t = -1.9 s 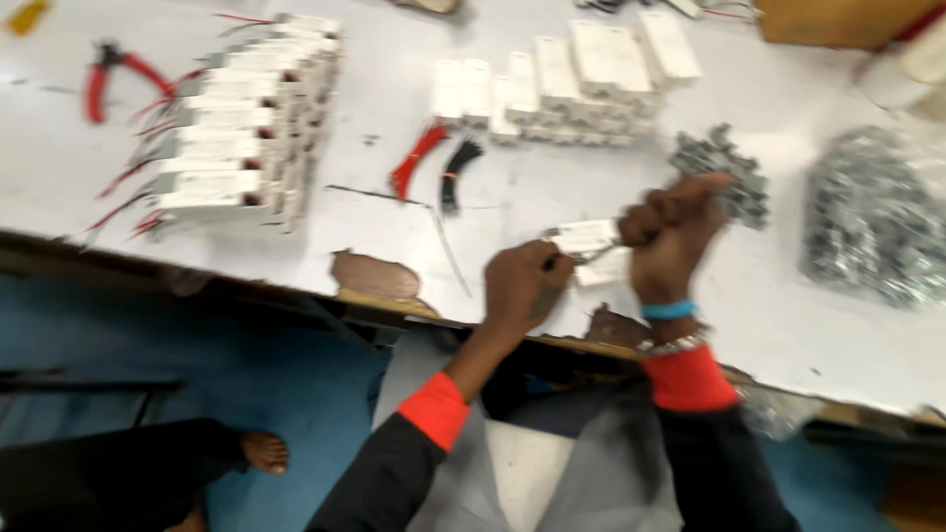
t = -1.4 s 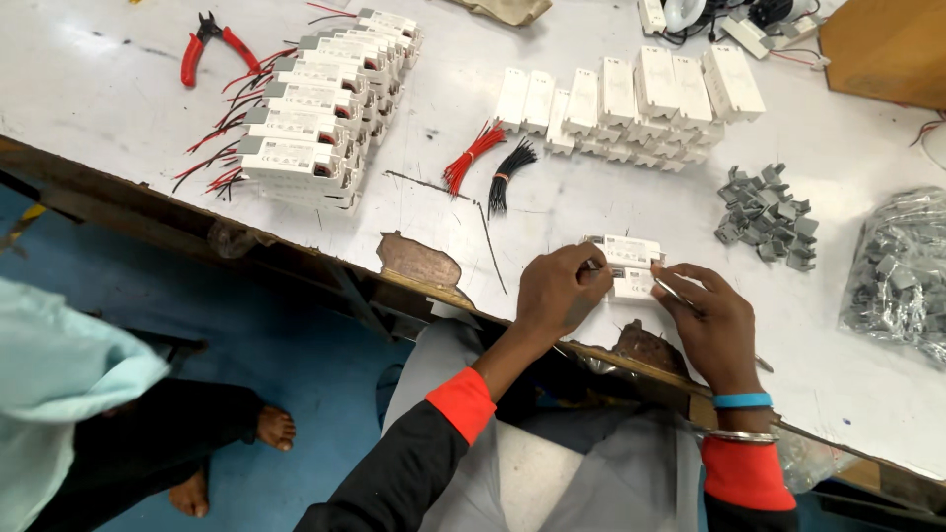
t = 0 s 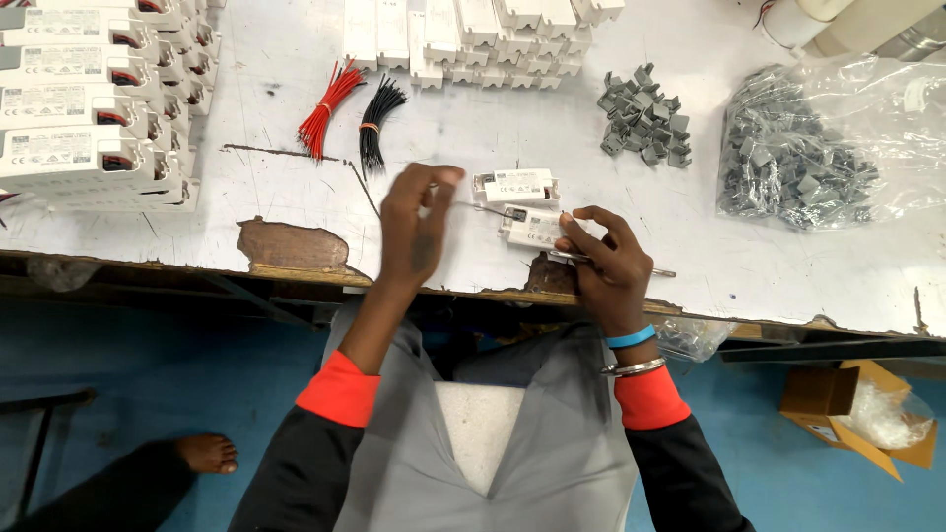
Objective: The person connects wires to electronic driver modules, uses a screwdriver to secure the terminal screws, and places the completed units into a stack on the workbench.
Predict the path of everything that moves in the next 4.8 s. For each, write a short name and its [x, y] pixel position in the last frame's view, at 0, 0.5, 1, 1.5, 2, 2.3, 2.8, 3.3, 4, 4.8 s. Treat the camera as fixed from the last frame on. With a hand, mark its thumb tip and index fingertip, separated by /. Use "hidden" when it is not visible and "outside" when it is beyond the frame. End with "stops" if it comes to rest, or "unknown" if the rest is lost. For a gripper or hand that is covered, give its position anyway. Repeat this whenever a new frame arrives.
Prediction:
thin metal screwdriver: [609, 263] [612, 260] [619, 256] [430, 110] [428, 91] [463, 83] [510, 131] [543, 141] [601, 158] [562, 153]
bundle of red wires: [327, 109] [327, 109] [332, 137] [322, 151] [334, 148] [336, 147] [314, 154] stops
few loose red wires: hidden hidden hidden hidden hidden [371, 133] [448, 103] [435, 132] [453, 163] [424, 175]
short red wire: hidden hidden hidden hidden hidden hidden hidden hidden [478, 175] [496, 209]
left hand: [451, 178]/[458, 177] [325, 119]/[343, 95] [305, 145]/[302, 147] [317, 158]/[307, 156] [330, 161]/[323, 148] [333, 162]/[326, 148] [403, 159]/[393, 139] [427, 142]/[428, 143] [449, 195]/[472, 161] [490, 210]/[491, 207]
right hand: [574, 246]/[562, 216] [569, 238]/[557, 216] [565, 231]/[561, 211] [347, 133]/[342, 131] [371, 129]/[369, 125] [401, 117]/[400, 115] [474, 129]/[482, 125] [515, 112]/[536, 136] [702, 10]/[636, 113] [652, 55]/[609, 133]

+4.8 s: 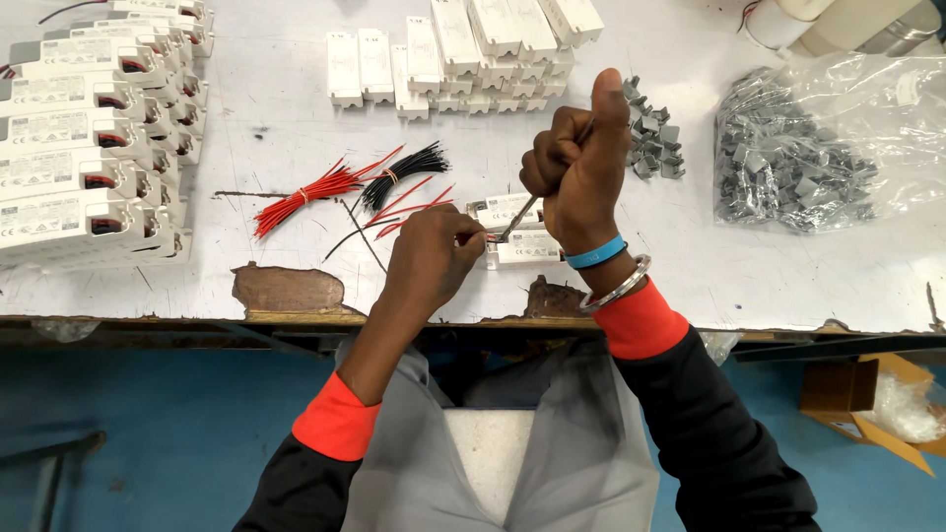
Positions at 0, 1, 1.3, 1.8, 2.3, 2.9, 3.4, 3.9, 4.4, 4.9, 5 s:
white driver module: [526, 248] [526, 248] [526, 248] [526, 248] [526, 248] [526, 248] [521, 258] [506, 256] [501, 260] [493, 254] [490, 255]
thin metal screwdriver: [544, 185] [534, 184] [541, 193] [675, 235] [668, 248] stops
grey plastic terminal cover: hidden hidden hidden hidden [669, 169] [624, 162] [519, 219] [524, 235] [493, 236] stops
left hand: [480, 238]/[480, 234] [488, 238]/[477, 246] [488, 241]/[476, 240] [474, 230]/[470, 221] [476, 240]/[479, 230] [469, 242]/[483, 236] [482, 255]/[485, 246] [471, 237]/[467, 236] stops
right hand: [627, 82]/[591, 158] [596, 87]/[575, 167] [617, 95]/[585, 171] [593, 234]/[616, 240] [665, 180]/[669, 165] [635, 167]/[623, 154] [525, 224]/[511, 210] [512, 250]/[519, 226] [490, 237]/[485, 224] [480, 259]/[475, 230] [482, 250]/[476, 224]

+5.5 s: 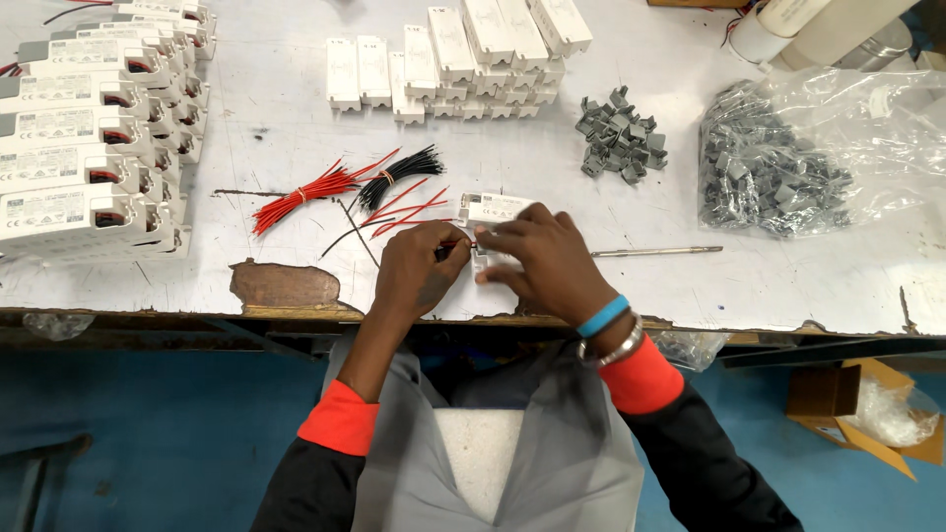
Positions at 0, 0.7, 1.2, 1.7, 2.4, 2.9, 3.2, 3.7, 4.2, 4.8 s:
white driver module: [494, 260] [508, 255] [506, 260] [508, 263] [494, 258] outside [42, 155] [36, 165] [41, 154] [8, 170]
short red wire: hidden [460, 263] [462, 257] hidden hidden hidden hidden hidden hidden outside
grey plastic terminal cover: [482, 248] [477, 252] [473, 256] [474, 259] [459, 258] outside outside outside outside outside
left hand: [467, 242]/[461, 241] [490, 271]/[484, 236] [487, 268]/[477, 245] [486, 269]/[482, 250] [453, 270]/[460, 237] outside outside [82, 237]/[29, 135] [38, 208]/outside [320, 202]/[335, 177]
right hand: [483, 280]/[481, 240] [487, 271]/[505, 234] [483, 274]/[499, 244] [484, 274]/[503, 252] [525, 252]/[518, 224] [505, 251]/[502, 232] [504, 255]/[499, 238] [502, 257]/[498, 242] [499, 257]/[496, 246] [498, 251]/[498, 238]

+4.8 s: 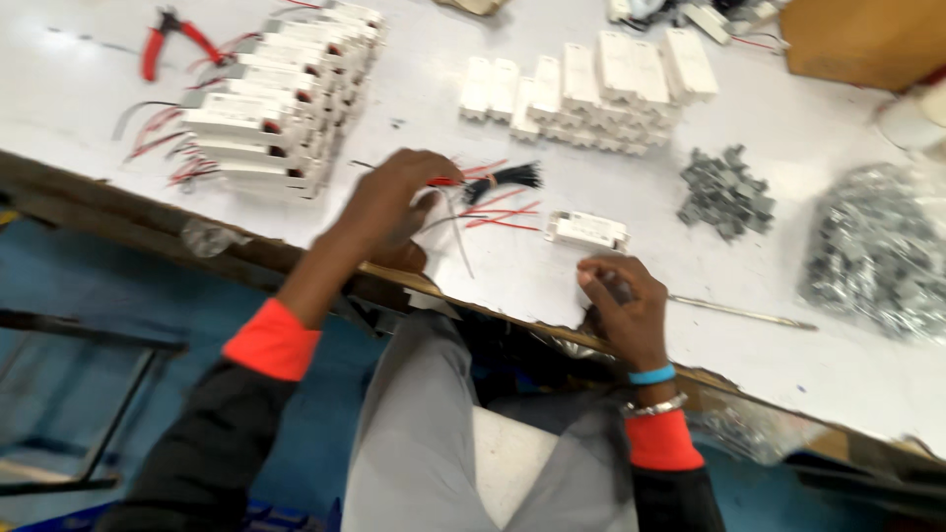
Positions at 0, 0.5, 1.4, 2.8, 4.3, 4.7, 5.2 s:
white driver module: [588, 231] [581, 253] [585, 275] stops
thin metal screwdriver: [741, 312] [741, 312] [741, 327] [626, 215] [634, 205] stops
short black wire: [448, 219] [448, 219] [448, 219] [448, 219] [556, 251] stops
short red wire: [510, 225] [523, 232] [545, 245] [554, 256] stops
left hand: [439, 199]/[457, 180] [518, 238]/[523, 237] [547, 246]/[546, 244] [552, 258]/[544, 257] [550, 250]/[549, 245] stops
right hand: [584, 277]/[586, 266] [602, 279]/[599, 257] [715, 324]/[713, 311] [626, 173]/[628, 233] [658, 148]/[657, 211] [651, 157]/[647, 221] [655, 161]/[651, 221]

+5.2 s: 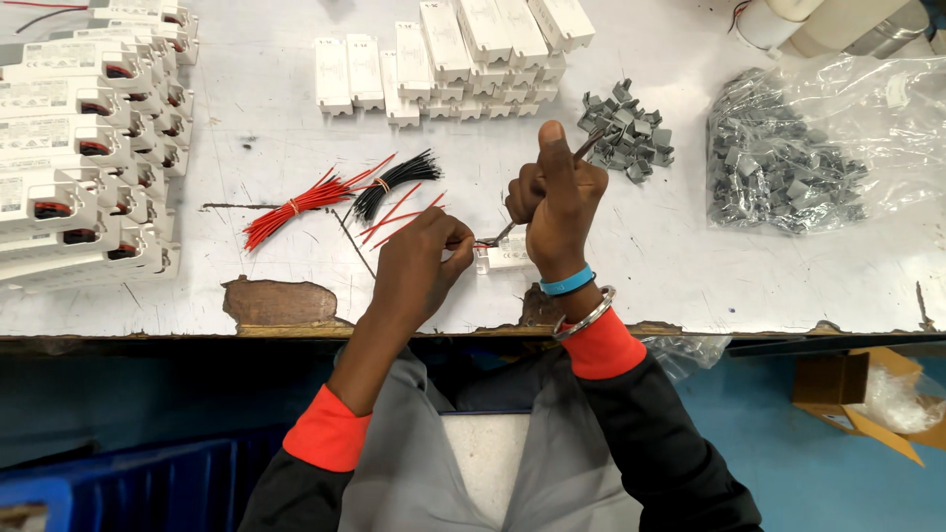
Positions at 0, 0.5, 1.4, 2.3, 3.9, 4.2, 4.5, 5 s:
thin metal screwdriver: [548, 186] [556, 195] [605, 254] [620, 259] [603, 263] stops
short black wire: [477, 241] [482, 244] [465, 241] [445, 240] hidden hidden [491, 242] [483, 247]
short red wire: [479, 247] [473, 248] [463, 249] [442, 247] [482, 231] [480, 236] [488, 246] [481, 249]
grey plastic terminal cover: hidden hidden hidden hidden hidden hidden [517, 221] [496, 247]
left hand: [471, 243]/[465, 240] [478, 243]/[459, 252] [449, 218]/[452, 216] [406, 225]/[411, 202] [476, 223]/[472, 219] [467, 230]/[466, 223] [478, 237]/[472, 230] [476, 242]/[470, 236]
right hand: [558, 130]/[566, 193] [565, 132]/[571, 197] [547, 224]/[565, 235] [562, 240]/[565, 232] unknown

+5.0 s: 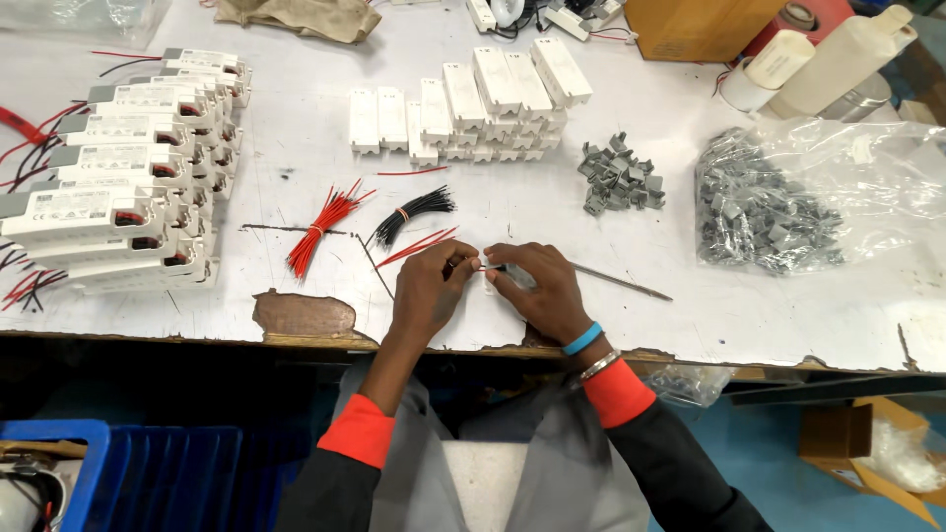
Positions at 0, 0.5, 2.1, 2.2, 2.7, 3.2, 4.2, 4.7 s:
white driver module: [513, 276] [512, 283] hidden hidden hidden [508, 272] [75, 146] [79, 202]
grey plastic terminal cover: [495, 266] [498, 269] hidden hidden hidden hidden [5, 132] hidden
left hand: [478, 262]/[472, 257] [480, 265]/[475, 261] [477, 248]/[473, 246] [481, 252]/[477, 248] [487, 251]/[485, 238] [493, 261]/[492, 244] [51, 168]/[32, 108] [265, 145]/[276, 120]

